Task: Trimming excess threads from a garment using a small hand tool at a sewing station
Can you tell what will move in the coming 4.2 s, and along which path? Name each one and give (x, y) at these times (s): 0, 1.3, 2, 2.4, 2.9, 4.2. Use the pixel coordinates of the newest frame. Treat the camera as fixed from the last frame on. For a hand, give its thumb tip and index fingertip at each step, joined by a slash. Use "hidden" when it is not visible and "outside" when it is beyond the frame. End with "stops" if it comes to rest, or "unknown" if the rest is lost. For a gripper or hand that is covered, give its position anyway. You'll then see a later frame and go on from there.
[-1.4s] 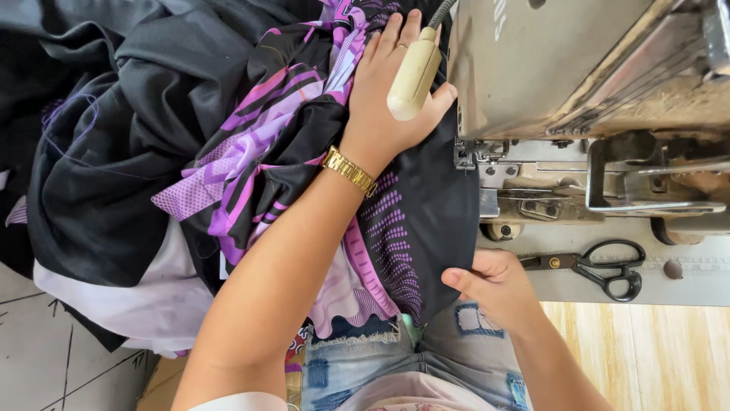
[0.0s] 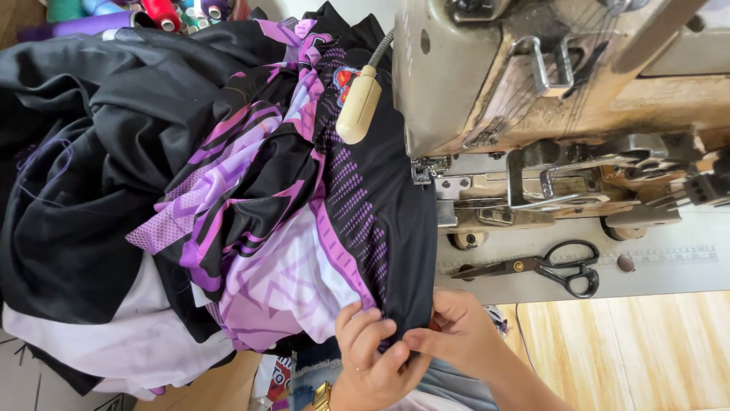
black and purple patterned jersey piece: (331, 217) (334, 234) (348, 237) (343, 226) (338, 214) (325, 207)
left hand: (417, 336)/(401, 345) (420, 387)/(400, 378) (402, 167)/(402, 161) (403, 137)/(405, 114) (401, 107)/(404, 82) (426, 313)/(419, 306)
right hand: (406, 339)/(412, 332) (424, 338)/(406, 323) (440, 326)/(420, 327) (445, 290)/(419, 293) (443, 253)/(421, 261) (437, 299)/(429, 293)

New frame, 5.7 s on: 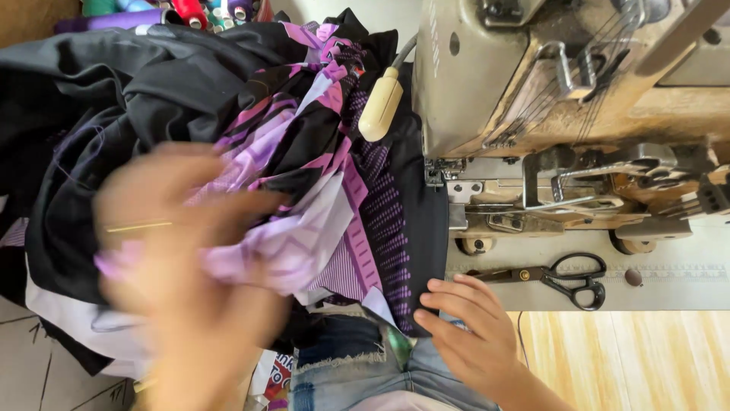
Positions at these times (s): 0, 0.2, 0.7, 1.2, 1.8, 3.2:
black and purple patterned jersey piece: (336, 200) (323, 202) (317, 189) (331, 189) (322, 182) (309, 164)
left hand: (243, 239)/(256, 200) (448, 248)/(451, 212) (400, 192)/(414, 158) (400, 279)/(395, 305) (391, 209)/(418, 182) (415, 187)/(418, 140)
right hand: (437, 319)/(418, 316) (439, 322)/(423, 316) (449, 305)/(428, 304) (445, 285)/(428, 284) (445, 284)/(430, 286) (443, 225)/(431, 228)

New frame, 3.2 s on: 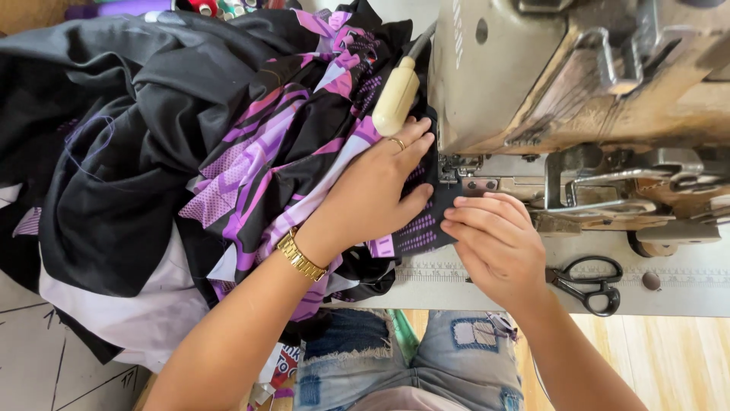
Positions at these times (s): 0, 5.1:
black and purple patterned jersey piece: (319, 160) (301, 151)
left hand: (428, 185)/(433, 136) (382, 79)/(373, 78)

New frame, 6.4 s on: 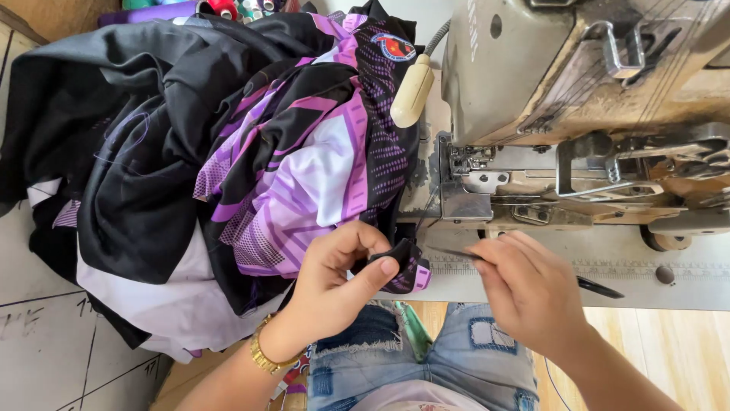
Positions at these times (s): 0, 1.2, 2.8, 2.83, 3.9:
black and purple patterned jersey piece: (325, 177) (357, 279) (393, 396) (394, 386) outside
black-handled scissors: (530, 271) (586, 263) (613, 322) stops
black jersey piece with purple panels: hidden hidden (241, 180) (241, 180) (293, 200)
left hand: (392, 259)/(382, 265) outside/(381, 410) outside/(236, 356) outside/(233, 346) (356, 229)/(332, 242)
right hand: (483, 260)/(475, 255) (514, 252)/(527, 248) unknown

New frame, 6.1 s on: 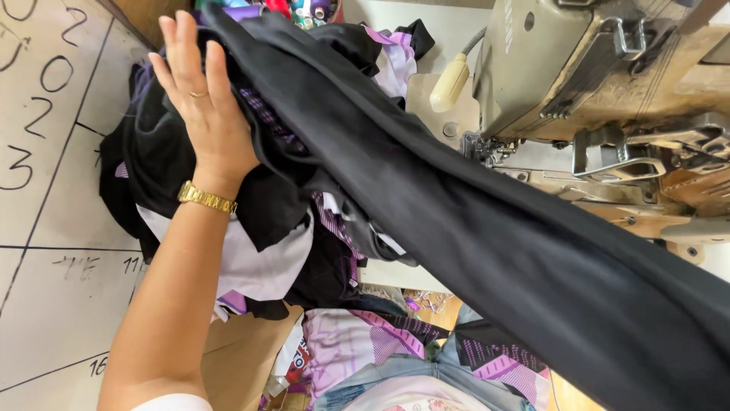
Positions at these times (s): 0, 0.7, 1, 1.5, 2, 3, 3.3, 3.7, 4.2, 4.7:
black jersey piece with purple panels: (445, 211) (484, 246) (471, 251) (391, 235) (474, 223) (421, 308) (425, 299) (436, 274) (431, 289) (455, 300)
left hand: (207, 69)/(211, 40) (349, 197)/(389, 149) (434, 214)/(426, 215) (401, 111)/(352, 150) (467, 330)/(481, 297) (451, 222)/(421, 236) (449, 215)/(426, 229) (419, 171)/(424, 191) (430, 202)/(424, 216) (472, 237)/(471, 246)

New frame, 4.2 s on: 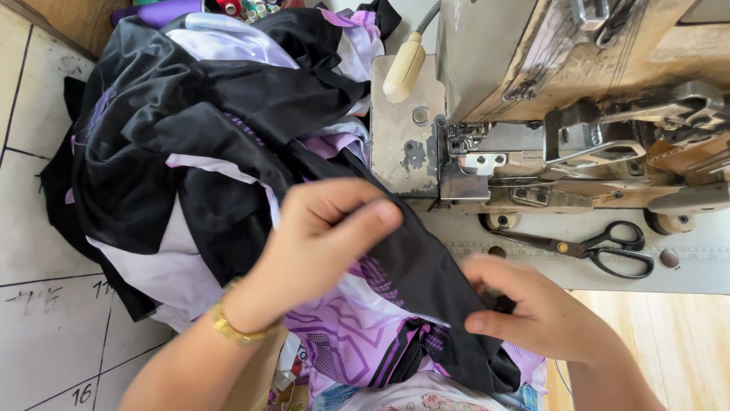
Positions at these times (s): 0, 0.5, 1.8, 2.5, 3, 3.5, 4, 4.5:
black-handled scissors: (582, 250) (582, 250) (525, 260) (528, 273) (533, 291) (520, 315) (567, 294) (592, 270)
black jersey piece with purple panels: (411, 291) (439, 297) (491, 297) (491, 299) (489, 303) (485, 306) (483, 312) (480, 312)
left hand: (393, 208)/(389, 222) (445, 238)/(445, 247) (495, 245)/(503, 229) (498, 251)/(500, 238) (492, 244)/(499, 239) (495, 245)/(498, 241) (492, 266)/(486, 278) (486, 272)/(476, 285)
right hand: (468, 320)/(477, 297) (487, 255)/(476, 257) (531, 268)/(523, 235) (530, 270)/(526, 235) (532, 270)/(523, 230) (534, 269)/(523, 233) (521, 281)/(526, 255) (568, 254)/(559, 252)

